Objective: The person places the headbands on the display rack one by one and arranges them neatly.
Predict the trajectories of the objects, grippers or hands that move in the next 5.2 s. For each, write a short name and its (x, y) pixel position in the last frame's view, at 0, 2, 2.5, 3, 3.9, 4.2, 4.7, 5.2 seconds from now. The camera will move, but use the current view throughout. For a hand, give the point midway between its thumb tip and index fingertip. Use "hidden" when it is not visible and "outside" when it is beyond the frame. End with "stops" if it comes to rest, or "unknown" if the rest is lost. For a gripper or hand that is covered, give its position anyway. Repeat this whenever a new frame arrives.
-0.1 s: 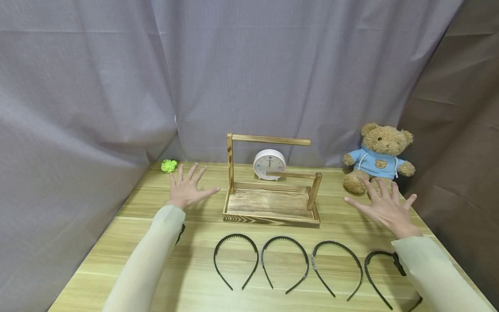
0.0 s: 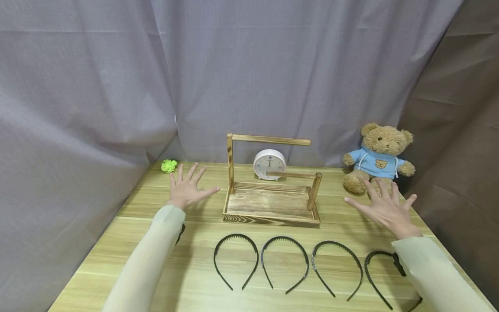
black toothed headband: (392, 277) hidden hidden (404, 220) (375, 182) (366, 173) (355, 164) (348, 159)
left hand: (221, 176) (234, 204) stops

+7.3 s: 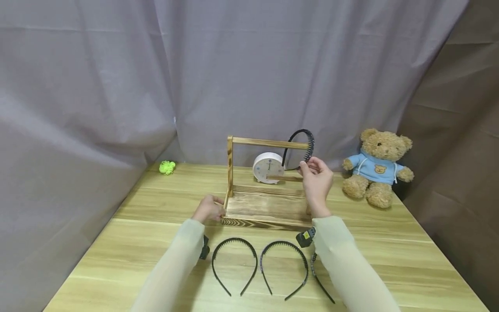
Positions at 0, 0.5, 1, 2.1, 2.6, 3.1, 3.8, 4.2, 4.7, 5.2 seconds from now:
black toothed headband: (299, 149) (284, 150) (270, 151) (246, 153) stops
right hand: (311, 161) (295, 161) (283, 162) (258, 164) (253, 166) (256, 168) (265, 177) (268, 181) (275, 187) (282, 193)

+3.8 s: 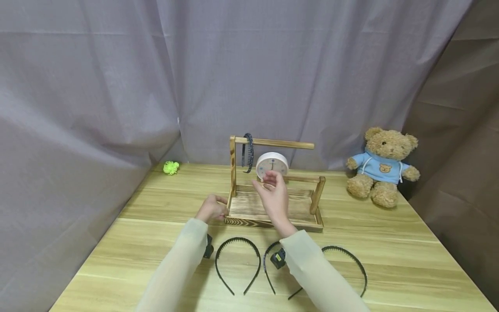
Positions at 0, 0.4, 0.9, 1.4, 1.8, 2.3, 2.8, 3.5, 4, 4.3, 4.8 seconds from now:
black headband with silver decoration: (342, 272) (342, 272) (342, 272) (342, 272) (342, 272) (342, 272) (342, 272) (342, 272) (342, 272) (342, 272) (339, 262)
right hand: (268, 177) (271, 181) (277, 187) (284, 193) (291, 202) (301, 216) (313, 224) (341, 230) (362, 246) (370, 264) (369, 272)

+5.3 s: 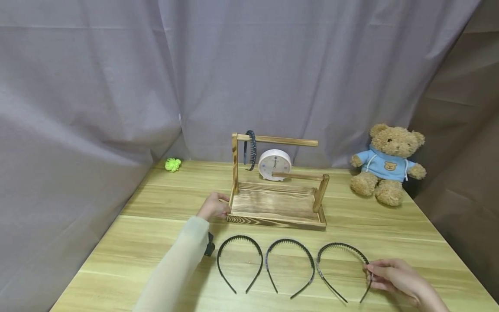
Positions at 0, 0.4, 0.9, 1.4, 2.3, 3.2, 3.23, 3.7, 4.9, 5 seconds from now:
black headband with silver decoration: (346, 263) (348, 255) (355, 226) (361, 204) (357, 185) (343, 172) (343, 171) (337, 163) (320, 153) (319, 153)

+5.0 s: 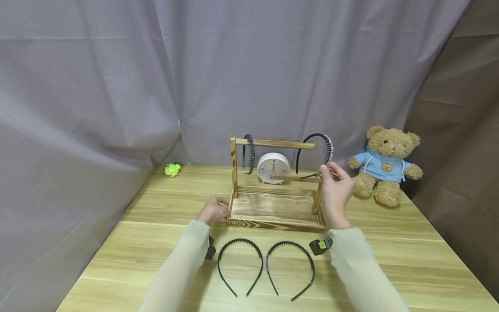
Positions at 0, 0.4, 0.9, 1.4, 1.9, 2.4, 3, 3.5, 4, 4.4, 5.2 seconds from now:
black headband with silver decoration: (315, 155) (307, 154) (295, 153) (285, 153) (273, 154) (269, 156) (262, 157) (261, 155) stops
right hand: (331, 164) (322, 162) (311, 161) (300, 161) (288, 161) (282, 163) (275, 165) (272, 167) (278, 174) (284, 180) (296, 196)

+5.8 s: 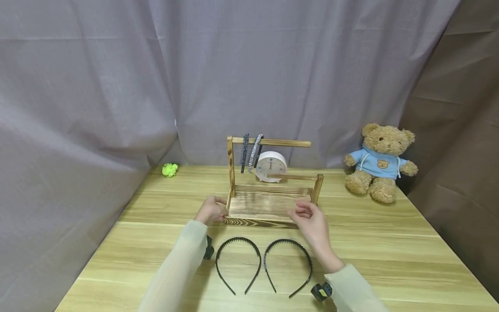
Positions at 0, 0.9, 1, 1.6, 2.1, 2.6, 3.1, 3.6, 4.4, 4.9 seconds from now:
black headband with purple decoration: (288, 266) (288, 266) (288, 266) (289, 267) (291, 262) (291, 252) (289, 233) (287, 217) (279, 199) (274, 193)
right hand: (300, 207) (316, 247) (317, 251) (318, 261) (319, 258) (318, 247) (318, 232) (314, 218) (304, 204) (296, 197)

